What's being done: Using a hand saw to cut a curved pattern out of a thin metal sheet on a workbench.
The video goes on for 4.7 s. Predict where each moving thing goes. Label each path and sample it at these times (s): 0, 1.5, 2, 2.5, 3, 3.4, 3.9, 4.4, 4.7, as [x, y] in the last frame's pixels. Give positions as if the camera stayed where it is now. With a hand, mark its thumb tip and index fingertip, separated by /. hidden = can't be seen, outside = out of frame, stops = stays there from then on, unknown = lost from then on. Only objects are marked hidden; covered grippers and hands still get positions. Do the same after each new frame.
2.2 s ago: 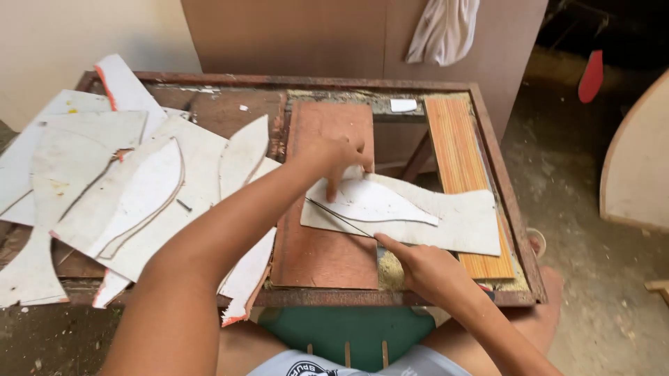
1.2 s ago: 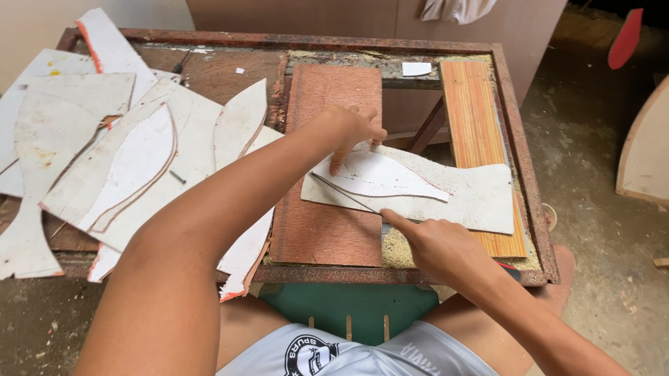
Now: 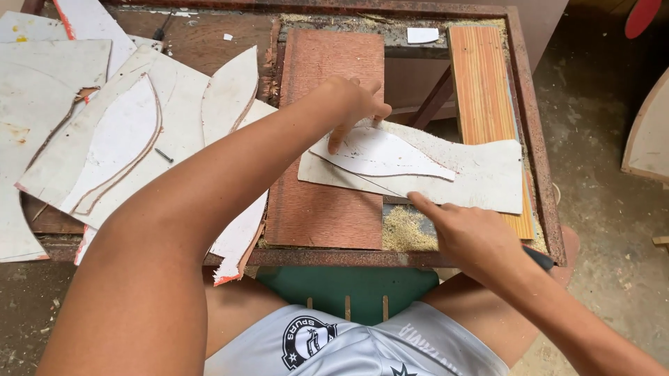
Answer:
hand saw with red and black handle: [423, 205] [436, 201] [453, 207] [484, 202] [484, 186] [466, 185] [467, 185] [475, 189] [480, 180]
white fish-shaped template: [378, 155] [380, 154] [381, 156] [380, 158] [382, 156] [382, 154] [385, 160] [389, 161] [392, 161]
left hand: [323, 152]/[374, 124] [322, 155]/[376, 124] [328, 157]/[372, 125] [327, 159]/[372, 125] [325, 156]/[374, 125] [327, 153]/[374, 124] [362, 170]/[382, 111] [360, 172]/[383, 114] [357, 173]/[384, 116]
right hand: [446, 219]/[409, 190] [470, 211]/[427, 189] [484, 218]/[441, 195] [498, 213]/[466, 192] [509, 196]/[466, 180] [492, 190]/[451, 180] [488, 191]/[451, 179] [502, 196]/[462, 183] [511, 184]/[461, 172]

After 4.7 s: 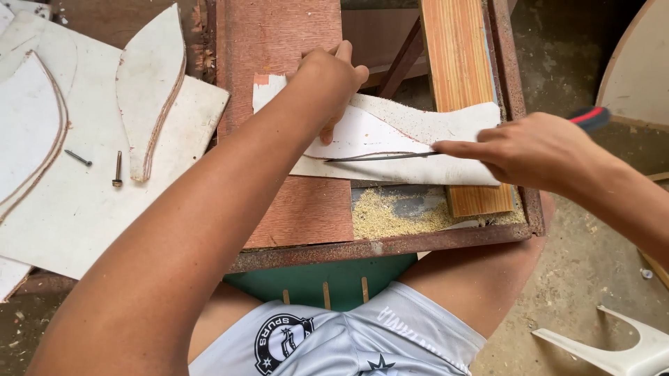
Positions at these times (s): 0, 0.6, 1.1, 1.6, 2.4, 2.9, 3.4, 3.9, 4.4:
hand saw with red and black handle: [460, 149] [449, 152] [482, 161] [469, 151] [485, 154] [491, 166] [505, 163] [511, 154] [487, 149]
right hand: [494, 152]/[439, 141] [473, 158]/[446, 145] [492, 169]/[502, 167] [488, 151]/[499, 153] [500, 162]/[505, 162] [509, 167]/[512, 167] [520, 170]/[520, 170] [529, 158]/[518, 156] [504, 150]/[499, 150]

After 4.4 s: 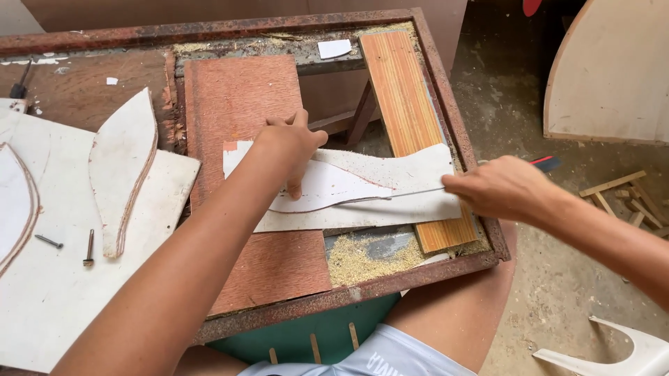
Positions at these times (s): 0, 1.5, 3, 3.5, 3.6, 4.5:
hand saw with red and black handle: [444, 189] [478, 207] [484, 224] [552, 225] [593, 245] [529, 284]
white fish-shaped template: [326, 186] [323, 190] [327, 190] [330, 187] [330, 186] [164, 185]
left hand: [292, 200]/[313, 148] [293, 203]/[317, 149] [293, 203]/[314, 149] [298, 200]/[307, 161] [306, 209]/[306, 159] [165, 215]/[147, 179]
right hand: [459, 189]/[455, 190] [498, 215]/[489, 210] [508, 225]/[488, 220] [552, 237]/[559, 247] [593, 259]/[603, 273] [531, 304]/[527, 303]

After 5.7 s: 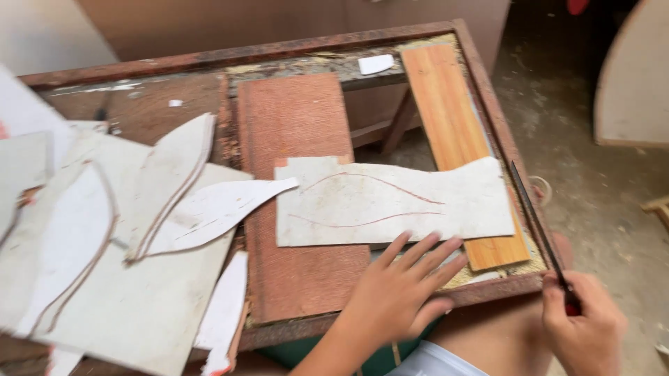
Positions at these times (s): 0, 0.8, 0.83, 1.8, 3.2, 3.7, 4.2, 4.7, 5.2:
hand saw with red and black handle: [554, 263] [502, 202] [503, 202] hidden [436, 186] [441, 180] [456, 189] [500, 244] [518, 190]
white fish-shaped template: [209, 212] [243, 224] [240, 230] [65, 238] stops
long white sheet with traced outline: [392, 204] [392, 204] [392, 204] [392, 204] [378, 204] [379, 202] [389, 220] [418, 248] [406, 243]
dark hex-head screw: hidden hidden hidden hidden [64, 290] [103, 273] [105, 278] stops
left hand: [445, 302]/[458, 253] [252, 245]/[247, 187] [251, 249]/[250, 195] [70, 297]/[26, 249] [60, 299]/[76, 288] [106, 296]/[84, 274] [116, 297]/[90, 280] [329, 229]/[284, 192] [334, 233]/[294, 195]
right hand: [554, 283]/[548, 272] [483, 213]/[505, 189] [483, 214]/[506, 190] unknown

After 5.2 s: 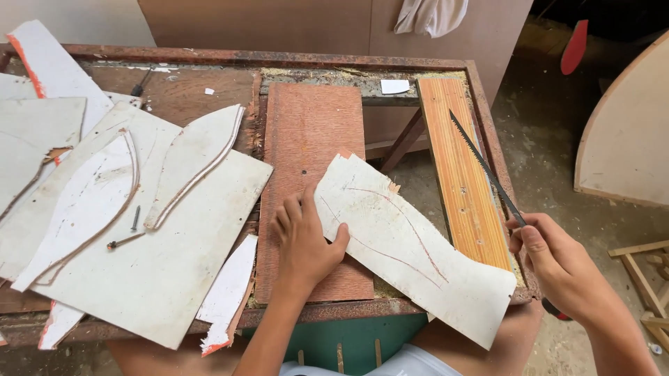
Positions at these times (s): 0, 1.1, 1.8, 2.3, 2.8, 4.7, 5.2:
hand saw with red and black handle: [512, 209] [426, 243] [413, 234] [414, 236] [413, 236] [515, 269] [531, 276]
long white sheet with traced outline: [408, 247] [361, 269] [358, 267] [358, 271] [361, 280] [363, 261] [360, 260]
left hand: [345, 227]/[314, 189] [343, 181]/[341, 169] [345, 183]/[348, 172] [352, 187]/[348, 165] [355, 190]/[339, 158] [354, 187]/[342, 161] [346, 167]/[342, 161]
right hand: [528, 228]/[508, 230] [443, 278]/[424, 236] [428, 266]/[406, 227] [432, 267]/[407, 228] [433, 268]/[406, 229] [509, 302]/[523, 258] [530, 299]/[541, 258]

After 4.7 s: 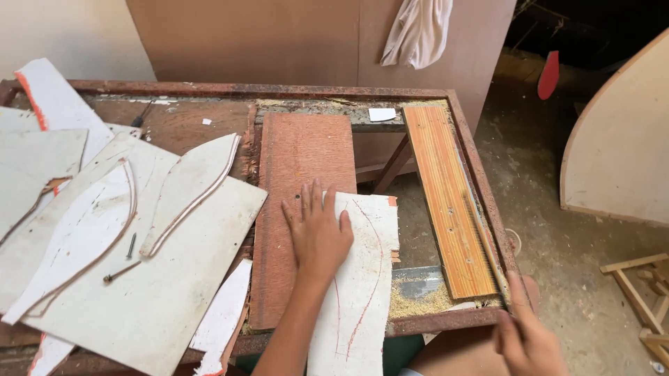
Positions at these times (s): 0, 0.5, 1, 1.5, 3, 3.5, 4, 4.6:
hand saw with red and black handle: [502, 287] [517, 293] [437, 234] [480, 271] [354, 264] stops
long white sheet with traced outline: [355, 284] [353, 281] [352, 287] [350, 285] [395, 267] stops
left hand: [344, 211]/[332, 186] [336, 192]/[332, 186] [343, 243]/[329, 189] [337, 229]/[307, 202] [312, 211]/[304, 197] stops
right hand: [499, 320]/[509, 276] [519, 316]/[526, 275] [461, 250]/[436, 232] [486, 289]/[474, 270] [367, 299]/[350, 251] stops

